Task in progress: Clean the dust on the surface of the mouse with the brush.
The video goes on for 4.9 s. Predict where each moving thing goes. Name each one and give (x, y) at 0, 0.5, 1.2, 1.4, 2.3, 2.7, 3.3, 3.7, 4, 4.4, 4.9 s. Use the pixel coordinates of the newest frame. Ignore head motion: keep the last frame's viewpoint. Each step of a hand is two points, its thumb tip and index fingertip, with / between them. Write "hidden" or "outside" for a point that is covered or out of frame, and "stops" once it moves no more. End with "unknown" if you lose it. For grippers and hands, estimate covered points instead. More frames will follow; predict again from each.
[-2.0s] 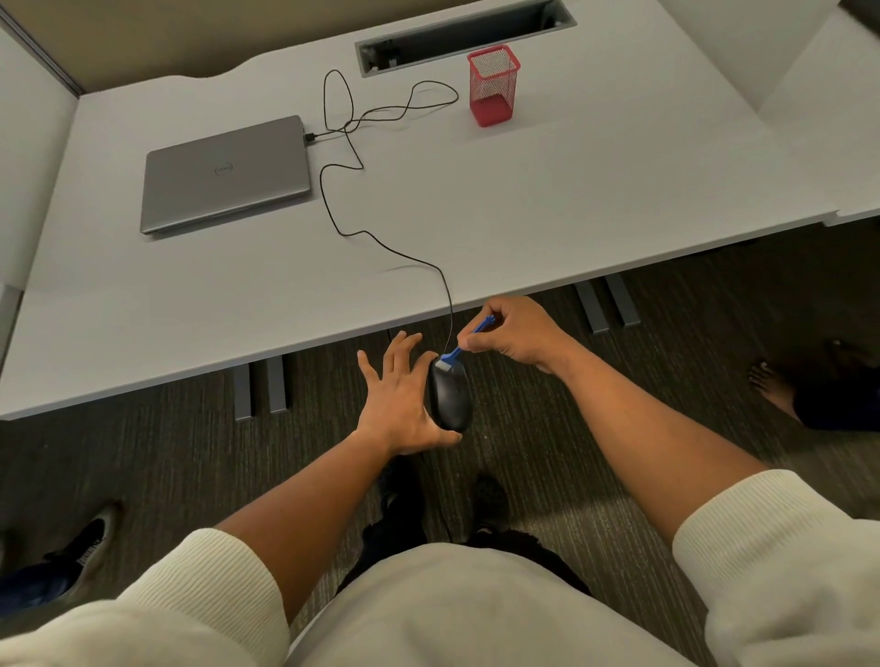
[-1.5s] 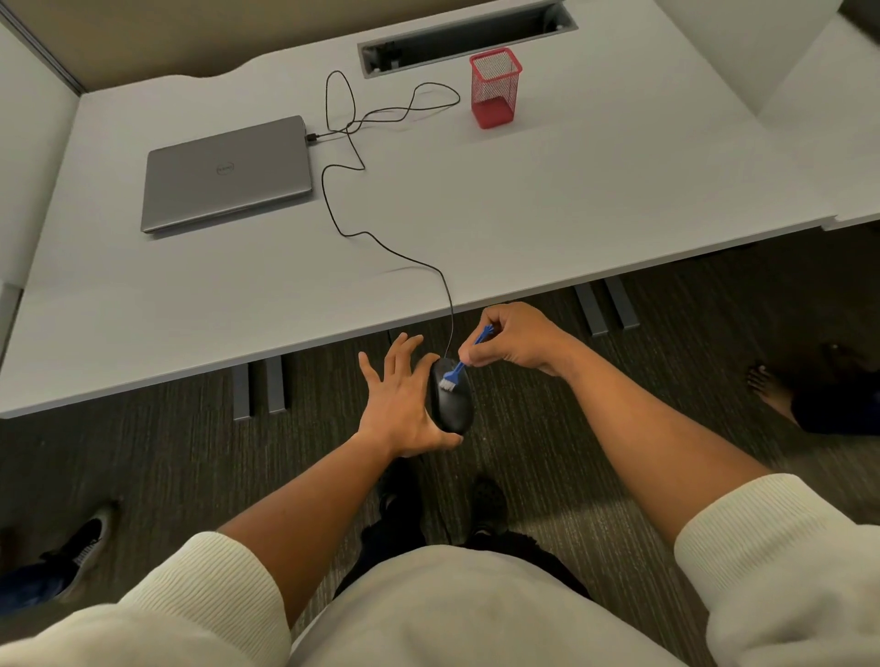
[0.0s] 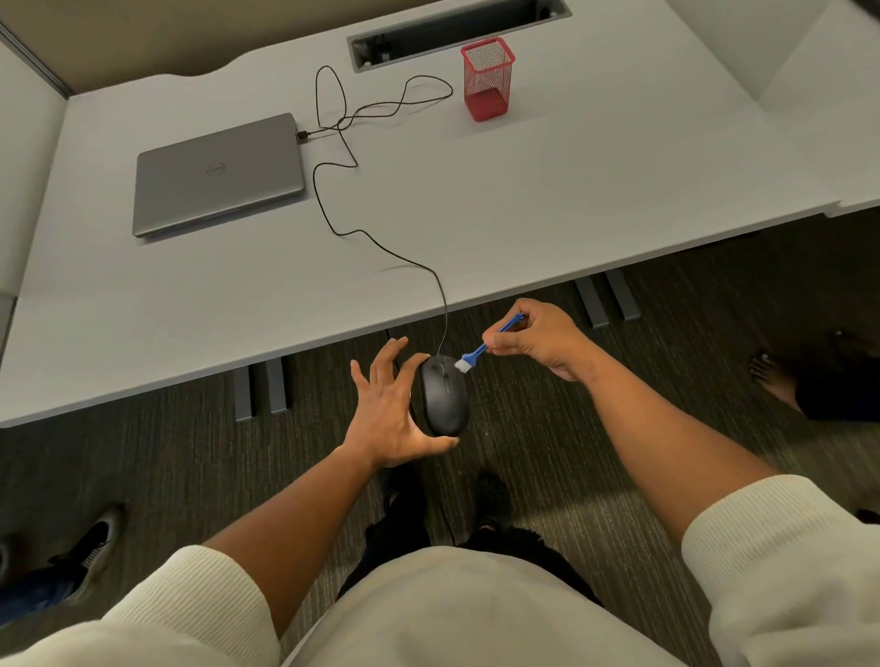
black wired mouse: (444, 396) (444, 394) (455, 390) (457, 390) (456, 393) (459, 391) (460, 389) (460, 387) (463, 385) (467, 384) (467, 390)
small blue brush: (488, 342) (492, 348) (499, 326) (484, 336) (483, 335) (482, 339) (478, 335) (479, 334) (482, 328) (492, 320) (494, 329)
left hand: (457, 438)/(427, 356) (456, 434)/(428, 353) (465, 433)/(440, 348) (468, 432)/(445, 348) (469, 431)/(442, 352) (472, 430)/(445, 351) (472, 429)/(445, 350) (472, 426)/(445, 347) (475, 423)/(448, 346) (477, 423)/(453, 344) (477, 429)/(457, 347)
right hand: (487, 348)/(495, 333) (493, 351)/(500, 336) (496, 325)/(511, 315) (482, 335)/(493, 322) (476, 338)/(490, 325) (476, 342)/(490, 328) (468, 340)/(486, 327) (471, 340)/(487, 326) (473, 331)/(491, 318) (484, 321)/(503, 311) (492, 332)/(502, 321)

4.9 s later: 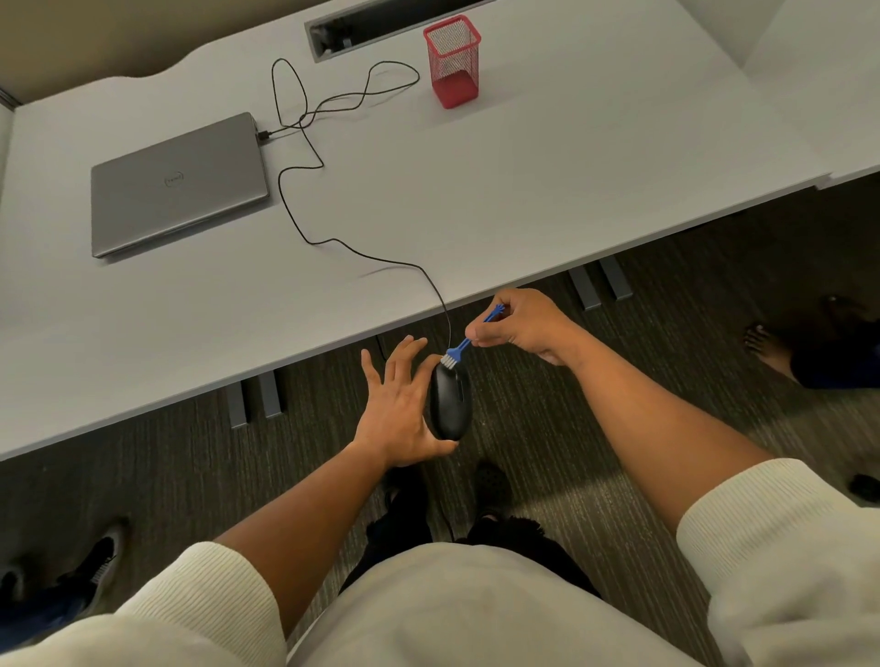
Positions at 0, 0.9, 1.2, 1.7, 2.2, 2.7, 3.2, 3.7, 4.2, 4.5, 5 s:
black wired mouse: (450, 400) (446, 404) (443, 404) (439, 411) (439, 417) stops
small blue brush: (473, 336) (478, 339) (488, 343) (478, 365) (476, 374) (471, 371) (451, 373) (461, 360) (473, 366) (481, 364) (474, 351)
left hand: (462, 440)/(437, 355) (458, 445)/(433, 359) (455, 447)/(428, 363) (453, 454)/(424, 368) (452, 460)/(423, 373) (451, 462)/(422, 373) (448, 459)/(415, 374) stops
right hand: (470, 339)/(481, 326) (477, 339)/(491, 327) (486, 342)/(499, 332) (477, 365)/(484, 352) (477, 375)/(484, 361) (467, 370)/(479, 355) (448, 374)/(457, 356) (458, 364)/(471, 349) (471, 370)/(483, 353) (477, 369)/(487, 353) (471, 353)/(486, 339)

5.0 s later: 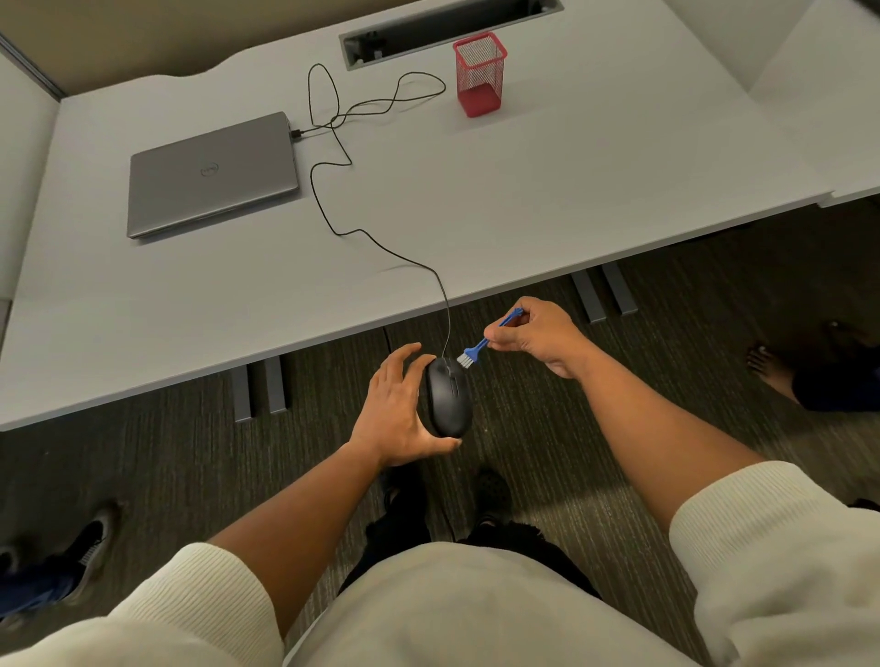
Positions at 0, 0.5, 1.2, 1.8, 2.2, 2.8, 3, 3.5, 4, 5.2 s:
small blue brush: (490, 338) (469, 341) (472, 335) (481, 336) (477, 339) (480, 329) (477, 338) (478, 329) (489, 327) (499, 311)
left hand: (462, 439)/(432, 355) (466, 436)/(438, 353) (466, 433)/(438, 352) (467, 434)/(439, 352) (467, 434)/(439, 355) (468, 428)/(442, 348) (468, 428)/(442, 348) (468, 429)/(443, 348) (465, 433)/(438, 352) (467, 421)/(436, 342)
right hand: (487, 340)/(502, 328) (466, 341)/(479, 328) (467, 337)/(483, 324) (476, 337)/(491, 324) (472, 340)/(487, 326) (473, 329)/(489, 316) (472, 337)/(486, 322) (474, 331)/(489, 319) (485, 326)/(500, 316) (496, 312)/(512, 299)

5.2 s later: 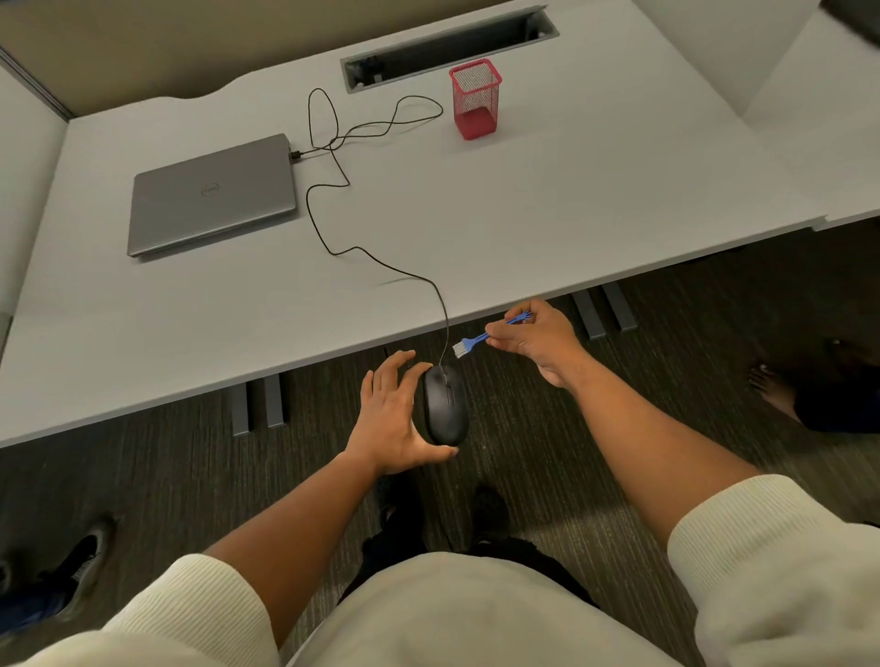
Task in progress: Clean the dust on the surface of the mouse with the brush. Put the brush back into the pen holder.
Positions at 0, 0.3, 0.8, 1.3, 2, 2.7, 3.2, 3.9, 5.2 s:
black wired mouse: (445, 406) (444, 376) (432, 306) (416, 238) (398, 183) stops
small blue brush: (491, 334) (490, 313) (475, 264) (468, 204) (442, 153) (439, 147) (437, 145) (442, 100) (467, 44)
left hand: (457, 446)/(428, 364) (461, 419)/(425, 338) (452, 345)/(409, 271) (434, 271)/(396, 209) (410, 213)/(384, 160) (407, 202)/(381, 153) (404, 197)/(378, 163) (408, 166)/(375, 133) (466, 24)/(464, 24)
right hand: (487, 335)/(504, 322) (497, 317)/(511, 312) (483, 269)/(474, 264) (473, 202)/(466, 198) (443, 147)/(439, 143) (437, 141)/(436, 137) (434, 138)/(434, 133) (437, 96)/(444, 91) (468, 33)/(477, 22)

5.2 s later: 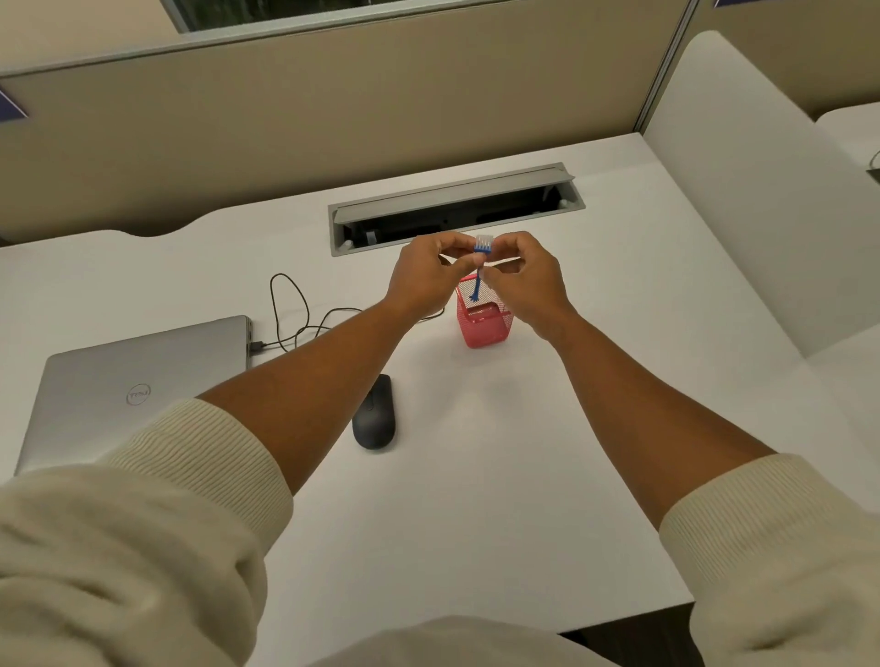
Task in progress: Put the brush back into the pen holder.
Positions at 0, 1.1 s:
small blue brush: (478, 270) (482, 306)
left hand: (479, 255)/(477, 247) (465, 277)/(469, 261)
right hand: (481, 265)/(493, 247) (485, 281)/(482, 276)

